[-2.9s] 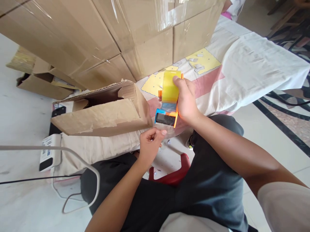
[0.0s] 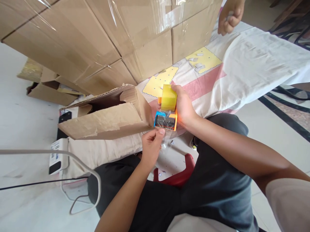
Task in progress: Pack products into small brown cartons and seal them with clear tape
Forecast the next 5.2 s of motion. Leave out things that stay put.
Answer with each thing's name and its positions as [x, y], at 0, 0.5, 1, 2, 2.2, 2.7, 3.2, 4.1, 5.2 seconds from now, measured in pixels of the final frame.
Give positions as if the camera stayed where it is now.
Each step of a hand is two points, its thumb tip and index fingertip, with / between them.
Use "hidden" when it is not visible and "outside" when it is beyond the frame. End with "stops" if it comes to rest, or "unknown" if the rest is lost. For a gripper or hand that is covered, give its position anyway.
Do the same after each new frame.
orange and blue tape dispenser with yellowish roll: [168, 108] [168, 105] [174, 95] [186, 73] [183, 70] stops
strip of clear tape: [166, 137] [165, 135] [166, 135] [158, 130] [153, 130] [150, 124] [179, 81] [151, 108] [116, 116]
left hand: [162, 129]/[158, 146] [160, 127]/[157, 145] [159, 126]/[158, 144] [147, 134]/[149, 128] [142, 133]/[143, 128] [148, 132]/[141, 128] [141, 135]/[140, 135] [107, 126]/[115, 127] [107, 129]/[115, 125]

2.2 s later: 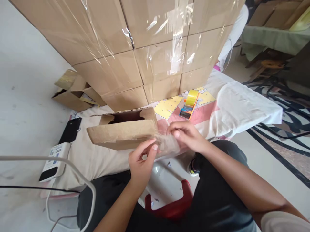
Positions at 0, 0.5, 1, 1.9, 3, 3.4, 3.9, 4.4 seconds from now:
small brown carton: [124, 130] [124, 130] [124, 130] [125, 132] [125, 132] [128, 132] [132, 135] [131, 135]
strip of clear tape: [166, 144] [164, 139] [190, 111] [167, 126] [150, 128] [152, 128] [149, 131] [149, 126]
left hand: [156, 146]/[156, 141] [160, 145]/[152, 141] [152, 147]/[152, 148] [129, 135]/[134, 137] [129, 137]/[135, 135] [138, 141]/[141, 140] [117, 130]/[111, 113] [135, 142]/[125, 126]
right hand: [173, 128]/[173, 134] [166, 135]/[170, 141] [194, 101]/[198, 109] [165, 128]/[173, 122] [145, 122]/[156, 112] [146, 119]/[158, 110] [144, 124]/[154, 115] [147, 127]/[153, 118]

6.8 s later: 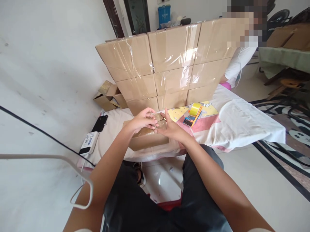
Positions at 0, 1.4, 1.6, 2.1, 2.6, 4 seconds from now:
left hand: [159, 121]/[155, 114] [158, 116]/[154, 114] [161, 120]/[158, 116] [160, 122]/[157, 116] [159, 118]/[158, 116] [161, 116]/[159, 119]
right hand: [155, 132]/[166, 107] [157, 134]/[165, 108] [157, 134]/[165, 108] [156, 134]/[165, 108] [159, 128]/[162, 108] [164, 122]/[167, 105]

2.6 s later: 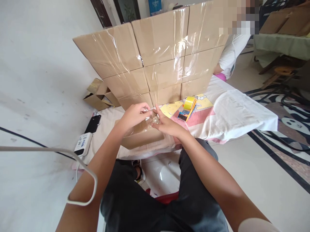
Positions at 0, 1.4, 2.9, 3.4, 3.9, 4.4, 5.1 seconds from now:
small brown carton: [141, 133] [142, 131] [146, 129] [149, 128] stops
small white label: hidden hidden [206, 96] [173, 100] [166, 123] stops
right hand: [152, 124]/[154, 104] [156, 119]/[159, 100] [207, 97]/[204, 95] [173, 101]/[173, 99] [162, 126]/[161, 121] [160, 124]/[162, 123] [164, 131]/[157, 127]

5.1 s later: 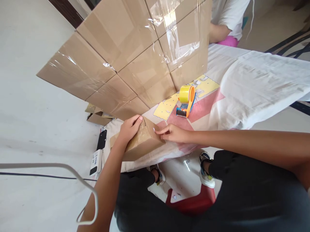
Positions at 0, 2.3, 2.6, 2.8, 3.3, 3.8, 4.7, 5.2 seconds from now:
small brown carton: [138, 140] [222, 49] [216, 52] stops
small white label: [155, 130] hidden hidden [214, 58] stops
small brown carton with old tape on its flaps: [97, 115] [97, 115] [97, 115] [97, 115] [96, 116] [91, 116] [110, 141] [111, 139]
blue and yellow snack packet: [106, 116] [106, 116] [106, 116] [106, 116] [102, 113] [100, 116] [150, 124] [140, 116]
left hand: [141, 118]/[142, 123] [162, 153]/[164, 152] [139, 156]/[141, 153] [104, 140]/[102, 136] [93, 119]/[87, 119] [97, 121]/[93, 122] [82, 151]/[87, 153] [84, 152]/[88, 153]
right hand: [159, 137]/[152, 134] [204, 71]/[240, 42] [167, 73]/[171, 62] [131, 109]/[130, 106] [104, 121]/[100, 114] [105, 126]/[105, 127] [157, 128]/[151, 118] [147, 111]/[146, 110]

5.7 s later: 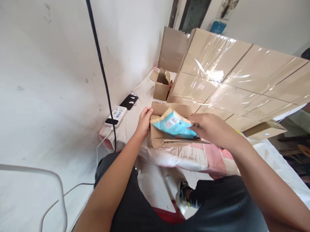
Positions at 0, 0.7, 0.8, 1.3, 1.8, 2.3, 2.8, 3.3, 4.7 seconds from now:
small brown carton with old tape on its flaps: [170, 127] [179, 128] [179, 127] [177, 130] [173, 136] [175, 136] [176, 134] [173, 134] [176, 133]
blue and yellow snack packet: [203, 129] [181, 135] [181, 135] [181, 135] [181, 135] [181, 135] [181, 135] hidden hidden
left hand: [155, 109]/[152, 113] [162, 108]/[160, 112] [162, 108]/[160, 112] [168, 123]/[163, 116] [160, 127]/[151, 115] [156, 121]/[158, 112] [155, 122]/[159, 123] [171, 141]/[173, 137] [169, 141]/[175, 132]

